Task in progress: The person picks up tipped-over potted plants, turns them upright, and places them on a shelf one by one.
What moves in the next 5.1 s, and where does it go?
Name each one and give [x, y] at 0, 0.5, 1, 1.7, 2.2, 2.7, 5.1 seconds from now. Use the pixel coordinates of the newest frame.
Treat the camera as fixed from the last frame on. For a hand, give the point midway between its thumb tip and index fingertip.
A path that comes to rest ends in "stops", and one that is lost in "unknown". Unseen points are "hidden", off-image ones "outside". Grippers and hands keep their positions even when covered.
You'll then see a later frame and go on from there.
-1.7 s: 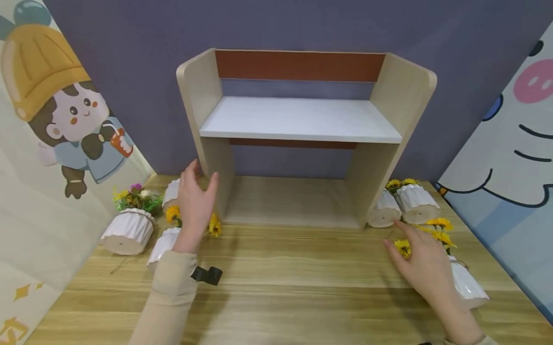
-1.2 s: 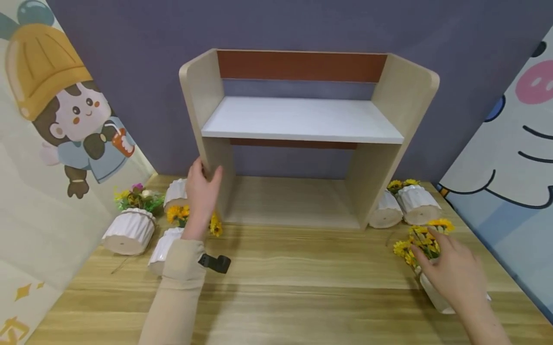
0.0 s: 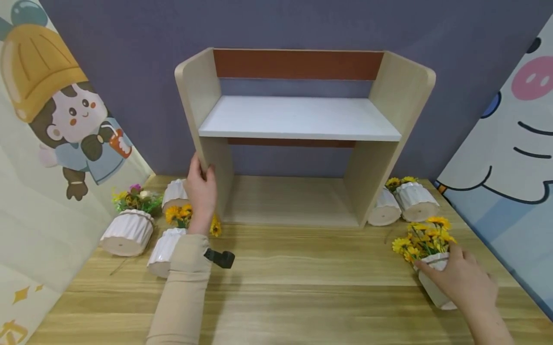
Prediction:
white pot of yellow flowers: [436, 266] [435, 266] [440, 262] [439, 253] [431, 250] [441, 259] [431, 250]
right hand: [440, 256] [443, 266] [451, 257] [461, 250] [454, 251] [468, 262] [443, 249]

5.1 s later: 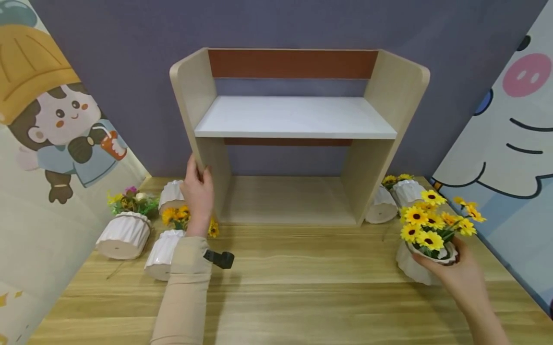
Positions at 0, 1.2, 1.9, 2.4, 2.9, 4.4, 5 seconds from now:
white pot of yellow flowers: [428, 246] [367, 201] [338, 169] [315, 130] [297, 106] [240, 91] [240, 90]
right hand: [439, 245] [379, 196] [347, 162] [323, 124] [304, 99] [245, 81] [245, 78]

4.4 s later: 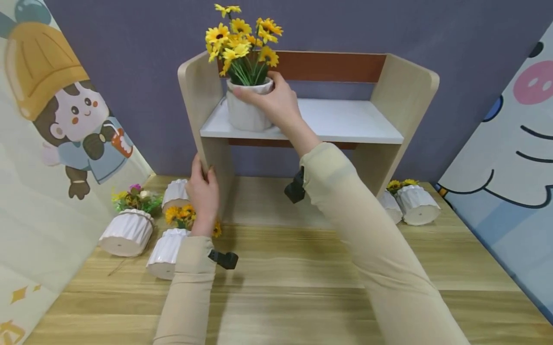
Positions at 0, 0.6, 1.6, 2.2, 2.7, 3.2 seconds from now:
right hand: [253, 77] [253, 75] [263, 88] [280, 107] [304, 140] [343, 170]

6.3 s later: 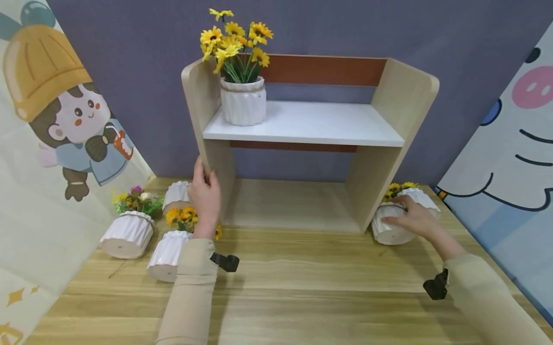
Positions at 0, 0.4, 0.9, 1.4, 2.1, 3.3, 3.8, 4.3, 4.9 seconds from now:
white pot of yellow flowers: [391, 219] [397, 220] [398, 225] [404, 231] [406, 234] [408, 234] [409, 231] [405, 220] [386, 190]
right hand: [393, 210] [404, 222] [409, 237] [419, 247] [416, 234] [426, 236] [422, 232] [419, 216] [397, 181]

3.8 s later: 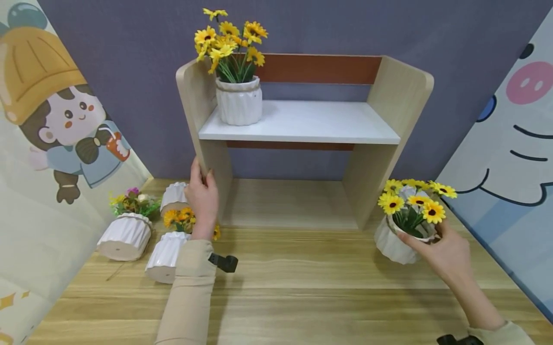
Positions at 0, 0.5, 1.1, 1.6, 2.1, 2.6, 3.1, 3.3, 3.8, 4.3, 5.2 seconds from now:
white pot of yellow flowers: [406, 228] [402, 218] [383, 188] [368, 162] [354, 132] [338, 105] [318, 97] [310, 94] [299, 88] stops
right hand: [419, 229] [416, 214] [393, 178] [381, 152] [364, 120] [348, 94] [324, 86] [316, 83] [305, 77] [305, 74] [318, 86]

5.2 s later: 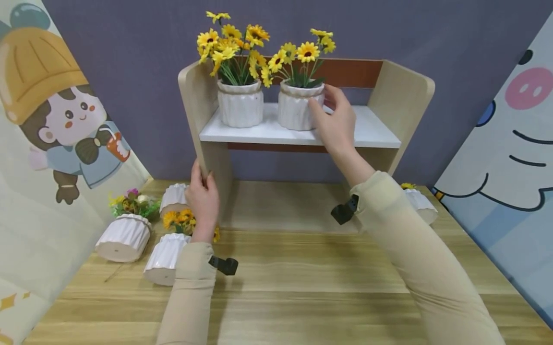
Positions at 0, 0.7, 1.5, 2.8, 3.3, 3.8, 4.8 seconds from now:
right hand: [319, 89] [338, 109] [370, 148] [411, 178] [409, 191] [406, 196] [419, 203]

